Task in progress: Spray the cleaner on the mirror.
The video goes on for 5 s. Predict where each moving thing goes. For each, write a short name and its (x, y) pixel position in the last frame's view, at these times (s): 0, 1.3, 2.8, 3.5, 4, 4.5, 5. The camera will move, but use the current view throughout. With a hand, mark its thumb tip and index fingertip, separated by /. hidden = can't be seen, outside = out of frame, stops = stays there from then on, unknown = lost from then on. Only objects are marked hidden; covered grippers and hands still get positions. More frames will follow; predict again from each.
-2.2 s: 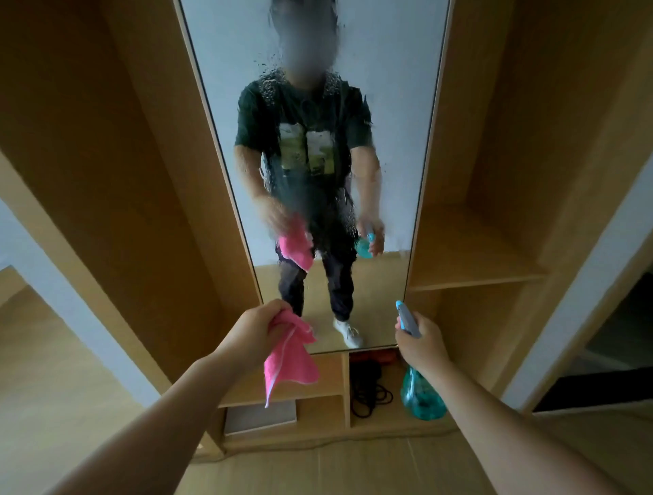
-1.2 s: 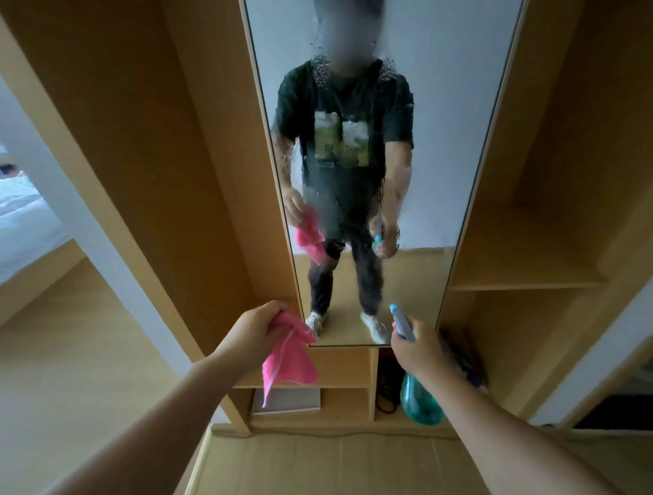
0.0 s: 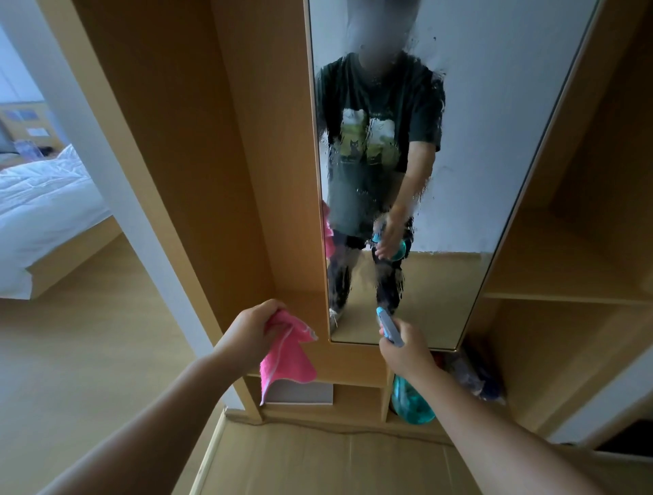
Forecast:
pink cleaning cloth: (286, 353) (286, 380) (374, 360) (532, 334) (521, 314) (563, 309) (614, 273)
green spray bottle: (405, 373) (398, 406) (489, 394) (601, 262) (600, 228) (646, 217) outside
left hand: (287, 320)/(291, 315) (290, 353)/(295, 354) (376, 332)/(383, 333) (607, 330)/(565, 262) (606, 301)/(575, 226) (648, 282)/(621, 229) (635, 241)/(628, 236)
right hand: (387, 340)/(384, 342) (379, 371)/(376, 368) (477, 360)/(470, 350) (596, 213)/(581, 204) (603, 180)/(597, 192) (629, 218)/(640, 214) (650, 207)/outside

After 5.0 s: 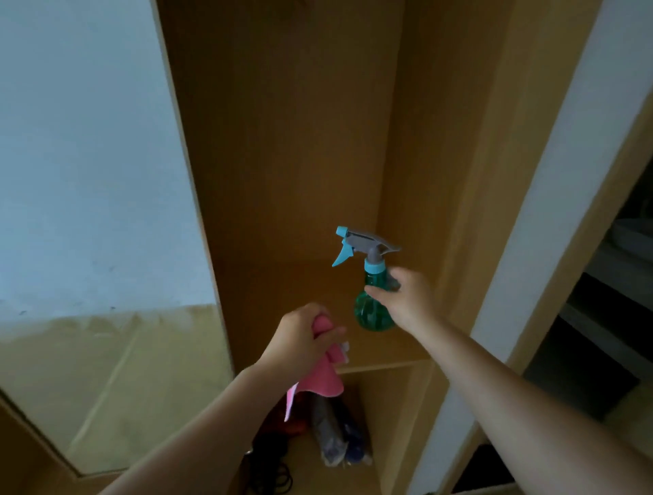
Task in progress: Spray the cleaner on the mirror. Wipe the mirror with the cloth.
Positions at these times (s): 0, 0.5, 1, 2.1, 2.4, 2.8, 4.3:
pink cleaning cloth: (321, 369) (318, 364) (322, 363) (148, 321) outside outside outside
green spray bottle: (374, 283) (352, 299) (355, 306) (345, 314) stops
left hand: (344, 327)/(334, 324) (324, 324)/(321, 323) (329, 324)/(326, 324) (99, 306)/(124, 258) outside outside outside
right hand: (363, 285)/(371, 281) (347, 305)/(347, 297) (352, 313)/(355, 305) (187, 263)/(178, 262) outside outside outside

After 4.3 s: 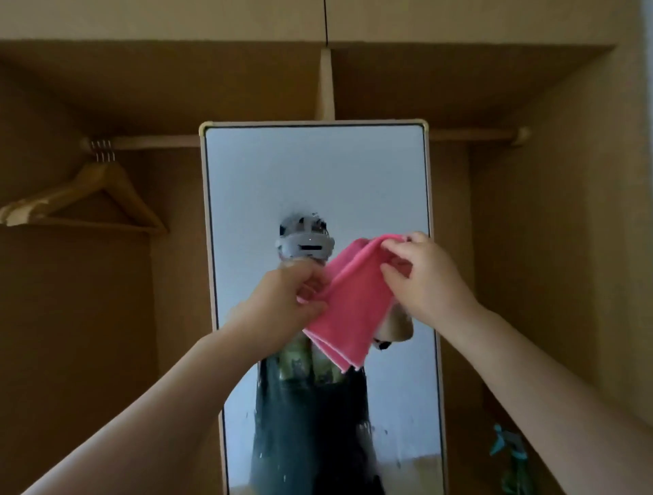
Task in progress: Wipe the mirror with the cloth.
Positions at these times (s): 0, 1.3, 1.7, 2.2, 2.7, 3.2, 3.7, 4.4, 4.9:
pink cleaning cloth: (353, 301) (396, 172) (394, 173) (391, 185) (392, 228) (393, 233) (388, 187) (375, 200) (361, 270)
left hand: (320, 307)/(334, 290) (227, 222)/(214, 196) (229, 224)/(218, 201) (230, 229)/(211, 198) (231, 245)/(212, 213) (232, 245)/(213, 212) (219, 248)/(211, 213) (218, 250)/(214, 219) (218, 265)/(212, 233)
right hand: (384, 259)/(374, 237) (377, 155)/(383, 130) (367, 159)/(377, 127) (365, 174)/(375, 145) (364, 224)/(381, 187) (364, 232)/(375, 197) (365, 174)/(371, 144) (350, 190)/(359, 159) (335, 266)/(340, 231)

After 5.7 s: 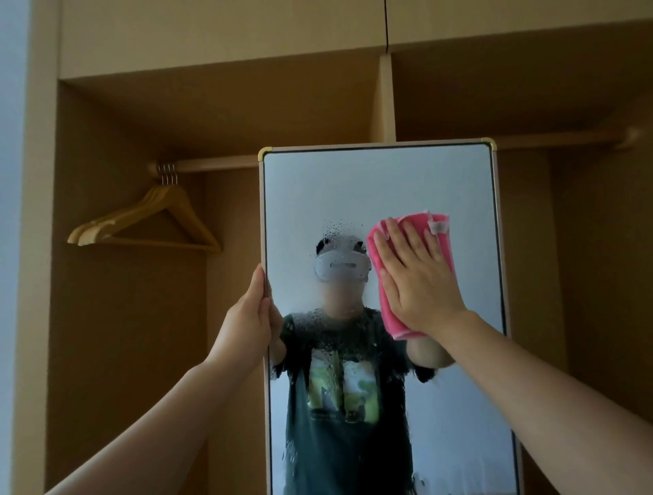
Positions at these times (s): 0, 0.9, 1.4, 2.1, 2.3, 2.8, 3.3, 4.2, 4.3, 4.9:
pink cleaning cloth: (411, 274) (391, 204) (383, 263) (367, 328) (359, 303) (339, 196) (333, 203) (327, 326) (326, 326) (312, 275)
left hand: (263, 298)/(259, 264) (264, 299)/(261, 263) (265, 297)/(261, 261) (263, 297)/(260, 259) (264, 297)/(260, 259) (265, 299)/(260, 258) (264, 300)/(262, 260) (268, 311)/(269, 276) (267, 313)/(270, 279) (266, 318)/(270, 284)
right hand: (383, 267)/(380, 230) (359, 197)/(362, 163) (350, 257)/(353, 220) (336, 326)/(330, 284) (330, 299)/(323, 259) (305, 193)/(305, 159) (299, 202)/(300, 166) (293, 334)/(290, 286) (292, 333)/(289, 285) (281, 271)/(275, 233)

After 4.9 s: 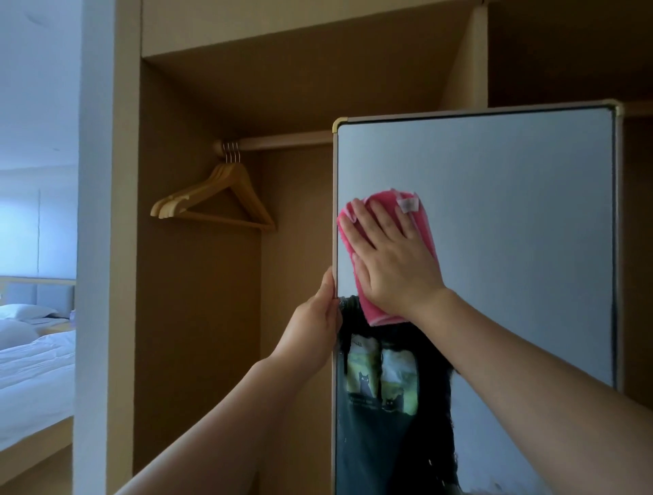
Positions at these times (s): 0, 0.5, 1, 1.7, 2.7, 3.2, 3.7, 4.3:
pink cleaning cloth: (386, 255) (378, 168) (375, 215) (373, 311) (374, 300) (372, 330) (369, 408) (369, 454)
left hand: (335, 298)/(340, 263) (333, 301)/(334, 263) (335, 306)/(337, 269) (335, 336)/(347, 295) (327, 431)/(341, 423) (326, 446)/(338, 420) (320, 476)/(337, 424) (322, 482)/(341, 431)
right hand: (353, 249)/(347, 210) (340, 163)/(344, 125) (336, 208)/(344, 168) (337, 306)/(340, 264) (337, 296)/(340, 255) (332, 326)/(341, 283) (332, 409)/(339, 364) (341, 467)/(337, 416)

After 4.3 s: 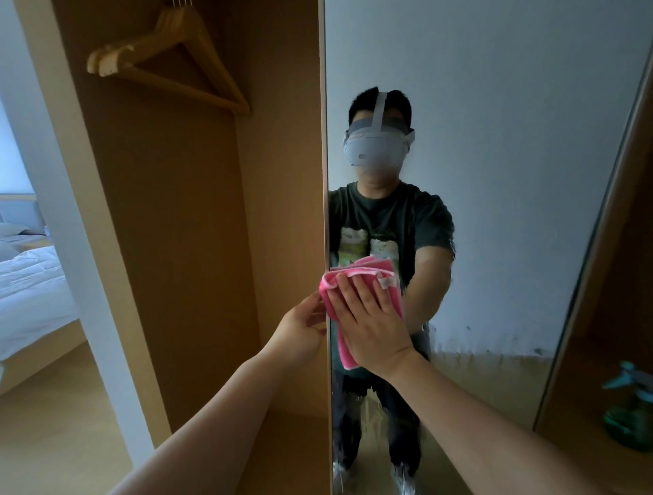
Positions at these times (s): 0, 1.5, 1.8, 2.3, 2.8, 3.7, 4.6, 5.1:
pink cleaning cloth: (360, 309) (423, 241) (426, 294) (430, 324) (452, 290) (508, 247) (519, 341) (553, 218)
left hand: (319, 333)/(334, 295) (322, 300)/(330, 287) stops
right hand: (335, 322)/(331, 280) (388, 241)/(392, 197) (397, 297)/(398, 257) (406, 331)/(401, 293) (429, 290)/(423, 255) (474, 240)/(488, 195) (493, 337)/(505, 299) (519, 203)/(548, 158)

